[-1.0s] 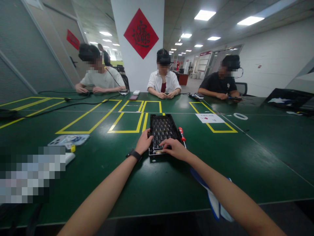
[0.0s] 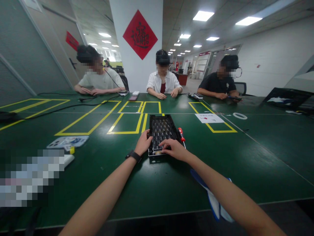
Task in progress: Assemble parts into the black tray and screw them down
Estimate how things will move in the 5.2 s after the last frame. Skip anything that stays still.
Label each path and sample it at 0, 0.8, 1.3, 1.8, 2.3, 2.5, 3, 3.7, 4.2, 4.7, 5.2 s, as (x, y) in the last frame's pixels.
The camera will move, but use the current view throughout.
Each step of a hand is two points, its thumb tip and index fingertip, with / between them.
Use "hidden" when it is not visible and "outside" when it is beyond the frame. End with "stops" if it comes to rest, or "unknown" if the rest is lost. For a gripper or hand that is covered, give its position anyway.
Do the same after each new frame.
left hand: (152, 136)/(150, 130) (152, 137)/(151, 130) (151, 137)/(151, 130) (150, 139)/(150, 131) (150, 139)/(150, 131) (150, 139)/(150, 131) (151, 139)/(151, 131) (157, 139)/(157, 140) (158, 141)/(158, 141) (158, 141)/(158, 141) (151, 134)/(155, 134)
right hand: (163, 152)/(162, 150) (162, 152)/(161, 151) (162, 153)/(161, 152) (163, 140)/(163, 140) (157, 144)/(158, 143) (157, 147)/(157, 146) (160, 144)/(157, 141) (159, 143)/(158, 142) (157, 143)/(159, 143) (157, 143)/(160, 143) (157, 144)/(157, 143)

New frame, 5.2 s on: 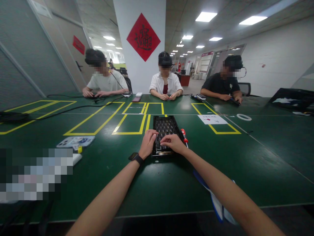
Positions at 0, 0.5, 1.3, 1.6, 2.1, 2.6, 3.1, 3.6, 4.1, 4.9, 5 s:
red and black screwdriver: (185, 138) (185, 138) (185, 138) (185, 138) (185, 138) (186, 140) (177, 128) (179, 129) (175, 130) stops
left hand: (155, 135)/(159, 135) (156, 138)/(156, 134) (156, 138)/(156, 134) (156, 138)/(156, 134) (156, 138)/(156, 134) (155, 141)/(157, 134) (158, 141)/(160, 139) (164, 147)/(163, 147) stops
right hand: (161, 145)/(160, 144) (159, 150)/(158, 150) (159, 151)/(159, 152) (160, 150)/(157, 149) (159, 149)/(157, 149) (183, 138)/(186, 137) (182, 121)/(176, 124) (175, 134)/(172, 132) (173, 137)/(171, 131) (170, 139)/(168, 132) (170, 139)/(168, 133)

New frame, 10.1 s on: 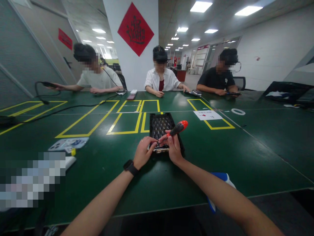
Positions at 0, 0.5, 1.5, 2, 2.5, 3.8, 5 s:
right hand: (170, 137)/(167, 132) (173, 136)/(170, 132) (167, 139)/(164, 133) (166, 140)/(164, 134) (166, 142)/(162, 136) (169, 137)/(166, 132) (167, 138)/(163, 132)

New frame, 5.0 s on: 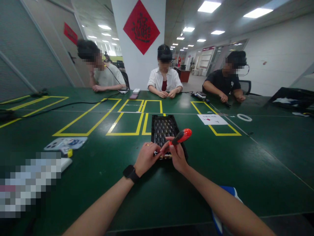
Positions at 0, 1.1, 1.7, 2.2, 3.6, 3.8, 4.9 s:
red and black screwdriver: (175, 141) (177, 138) (179, 139) (174, 133) (174, 139) stops
right hand: (171, 146)/(167, 139) (175, 142)/(171, 136) (176, 143)/(171, 137) (173, 138)/(168, 135) (172, 145)/(168, 139) (171, 148)/(167, 141) (170, 148)/(167, 141)

